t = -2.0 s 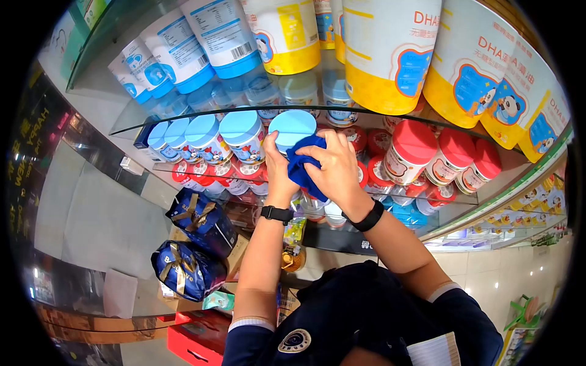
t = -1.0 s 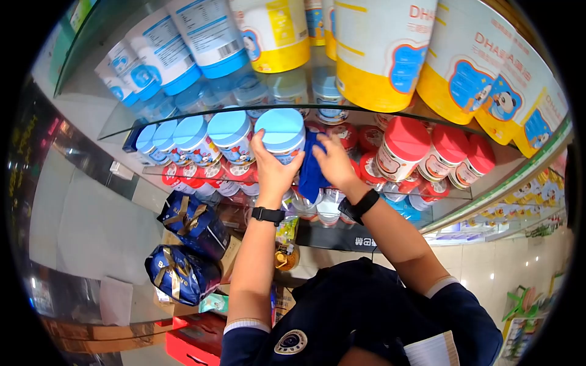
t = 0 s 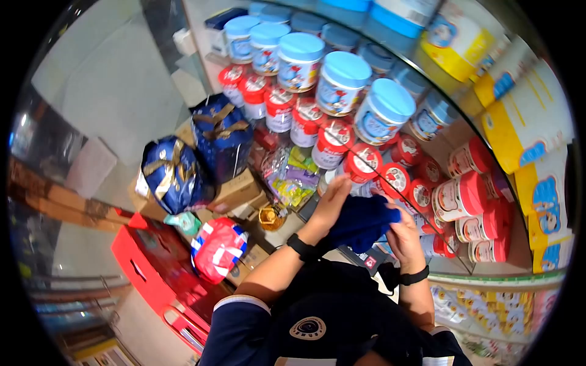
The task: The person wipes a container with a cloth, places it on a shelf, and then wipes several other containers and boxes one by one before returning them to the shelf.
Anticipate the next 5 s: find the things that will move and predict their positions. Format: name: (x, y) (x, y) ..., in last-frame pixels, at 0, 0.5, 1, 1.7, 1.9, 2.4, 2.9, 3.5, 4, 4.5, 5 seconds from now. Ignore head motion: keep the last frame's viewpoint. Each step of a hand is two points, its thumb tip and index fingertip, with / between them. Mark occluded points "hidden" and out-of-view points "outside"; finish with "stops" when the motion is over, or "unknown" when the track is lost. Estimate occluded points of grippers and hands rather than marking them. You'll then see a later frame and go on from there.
dark blue cloth: (363, 222) (309, 214) (308, 210) (326, 234) (330, 229) (329, 230) (316, 223) (299, 185) (386, 190) (365, 207) (428, 177)
canister with light blue lid: hidden hidden hidden hidden hidden hidden (272, 177) (298, 184) (348, 200) (362, 207) (375, 214)
left hand: (347, 183)/(352, 177) (300, 204)/(298, 200) (300, 203)/(295, 192) (302, 124)/(294, 116) (307, 123)/(300, 115) (301, 129)/(291, 119) (285, 183)/(261, 171) (319, 207)/(319, 190) (360, 230)/(337, 175) (387, 226)/(398, 210) (371, 242)/(370, 183)
right hand: (385, 216)/(375, 205) (321, 210)/(316, 198) (318, 211)/(315, 209) (326, 236)/(331, 229) (330, 233)/(335, 225) (329, 233)/(334, 228) (320, 229)/(326, 214) (305, 198)/(307, 157) (408, 183)/(392, 175) (380, 221)/(388, 195) (423, 202)/(434, 180)

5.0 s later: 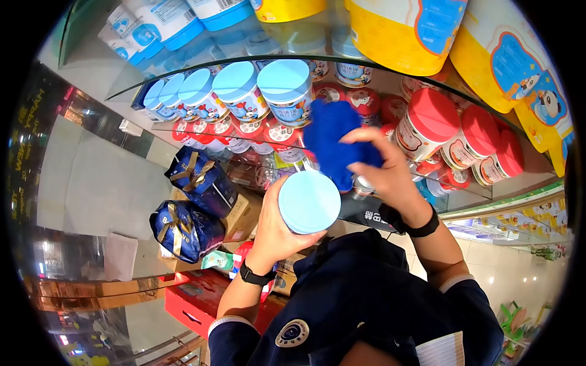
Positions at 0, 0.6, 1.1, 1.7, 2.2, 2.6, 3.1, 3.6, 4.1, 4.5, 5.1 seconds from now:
dark blue cloth: (337, 142) (365, 173) (295, 168) (347, 182) (379, 198) (391, 195) (401, 198) (403, 206) (402, 209) (405, 207) (338, 226)
canister with light blue lid: (309, 203) (264, 186) (263, 191) (297, 169) (330, 130) (352, 105) (373, 115) (367, 110) (354, 108) (346, 105) (346, 105)
left hand: (322, 231)/(288, 178) (269, 190)/(237, 168) (277, 207)/(245, 167) (303, 192)/(258, 143) (359, 149)/(303, 102) (378, 114)/(334, 77) (402, 102)/(383, 63) (381, 113)/(369, 92) (361, 113)/(361, 82) (373, 111)/(369, 88) (319, 209)/(318, 208)
right hand: (348, 170)/(344, 141) (384, 175)/(383, 145) (290, 182)/(294, 140) (337, 155)/(311, 146) (377, 211)/(376, 173) (405, 191)/(387, 176) (413, 189)/(395, 171) (416, 191)/(395, 181) (412, 196)/(395, 186) (414, 198)/(391, 187) (340, 209)/(329, 213)

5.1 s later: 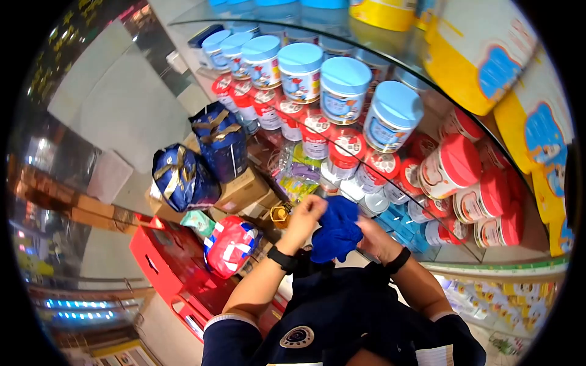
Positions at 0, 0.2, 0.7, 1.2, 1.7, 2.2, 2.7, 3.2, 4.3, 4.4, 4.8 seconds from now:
dark blue cloth: (336, 229) (314, 219) (310, 216) (323, 212) (335, 216) (332, 219) (343, 227) (379, 231) (332, 202) (328, 195) (357, 185)
canister with light blue lid: hidden hidden hidden hidden hidden (269, 146) (276, 190) (329, 180) (309, 226) (313, 226) (315, 214)
left hand: (325, 206)/(325, 205) (300, 205)/(304, 200) (270, 149)/(258, 145) (267, 123)/(257, 123) (263, 126)/(251, 126) (279, 149)/(258, 148) (287, 198)/(254, 186) (326, 191)/(306, 166) (316, 247)/(321, 194) (319, 244)/(323, 191) (317, 238)/(318, 180)
right hand: (346, 213)/(333, 214) (327, 205)/(316, 208) (316, 210)/(312, 207) (332, 209)/(328, 212) (347, 216)/(343, 218) (341, 213)/(338, 211) (350, 230)/(344, 218) (390, 238)/(387, 212) (325, 239)/(315, 195) (323, 226)/(314, 184) (354, 184)/(359, 150)

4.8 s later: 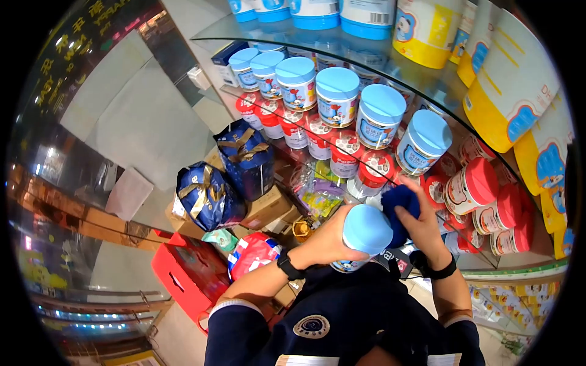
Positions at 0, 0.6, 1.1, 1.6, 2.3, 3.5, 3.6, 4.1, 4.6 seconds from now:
dark blue cloth: (399, 210) (365, 211) (377, 217) (366, 187) (338, 219) (363, 217) (369, 225) (389, 209) (384, 199)
canister with light blue lid: (363, 237) (355, 245) (342, 217) (345, 222) (319, 187) (330, 186) (332, 190) (336, 184) (347, 217)
left hand: (366, 259)/(363, 205) (363, 251)/(367, 224) (355, 234)/(346, 185) (350, 244)/(338, 190) (334, 210)/(295, 167) (325, 186)/(322, 173) (316, 185)/(315, 171) (333, 198)/(339, 180) (324, 211)/(337, 194)
right hand: (397, 209)/(401, 179) (390, 235)/(382, 216) (374, 237)/(361, 200) (360, 183)/(355, 158) (353, 179)/(334, 178) (353, 250)/(339, 246) (364, 252)/(355, 243) (356, 232)/(376, 185) (396, 184)/(382, 174)

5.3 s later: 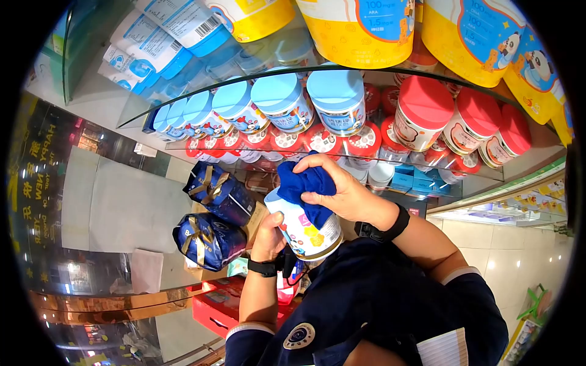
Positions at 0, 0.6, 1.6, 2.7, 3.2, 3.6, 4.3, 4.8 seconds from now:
dark blue cloth: (307, 188) (318, 183) (344, 218) (327, 230) (301, 193) (312, 186) hidden hidden
canister with light blue lid: (305, 224) (313, 218) (307, 201) (249, 266) (264, 252) (258, 235) (241, 215) (237, 182)
left hand: (281, 215)/(294, 194) (287, 206)/(307, 184) (333, 232)/(276, 178) (252, 270)/(233, 276) (271, 255)/(251, 259) (268, 237)/(246, 240) (259, 221)/(221, 211) (159, 156)/(149, 158)
right hand: (301, 200)/(296, 170) (315, 198)/(309, 165) (342, 180)/(321, 190) (329, 228)/(318, 228) (301, 183)/(300, 172) (318, 181)/(317, 178) (265, 243)/(245, 179) (243, 207)/(245, 151)

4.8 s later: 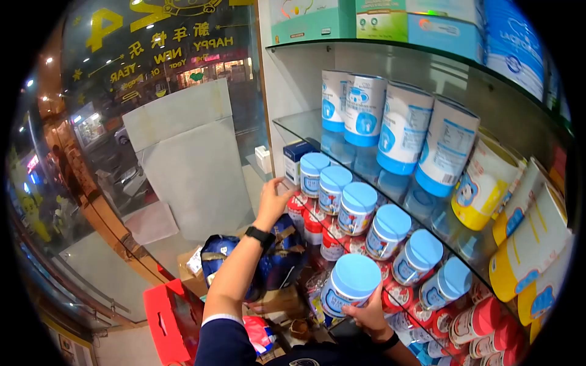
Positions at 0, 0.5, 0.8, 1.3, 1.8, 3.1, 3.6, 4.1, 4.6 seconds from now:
canister with light blue lid: (350, 285) (347, 266) (345, 266) (332, 276) (317, 283) (343, 275) (343, 273) (343, 267) (348, 266)
navy and white box: (296, 160) (300, 151) (298, 153) (266, 163) (269, 99) (294, 106) stops
left hand: (293, 191)/(280, 179) (301, 164)/(281, 146) (299, 165)/(280, 150) (258, 171)/(243, 156) (266, 97)/(239, 89) (299, 94)/(292, 77) (281, 72)/(287, 67) (285, 93)/(306, 79) (297, 97)/(294, 74)
right hand: (343, 309)/(370, 268) (340, 286)/(367, 253) (336, 287)/(363, 254) (327, 299)/(347, 261) (315, 307)/(334, 265) (340, 294)/(359, 262) (340, 292)/(360, 259) (339, 285)/(359, 254) (341, 284)/(364, 254)

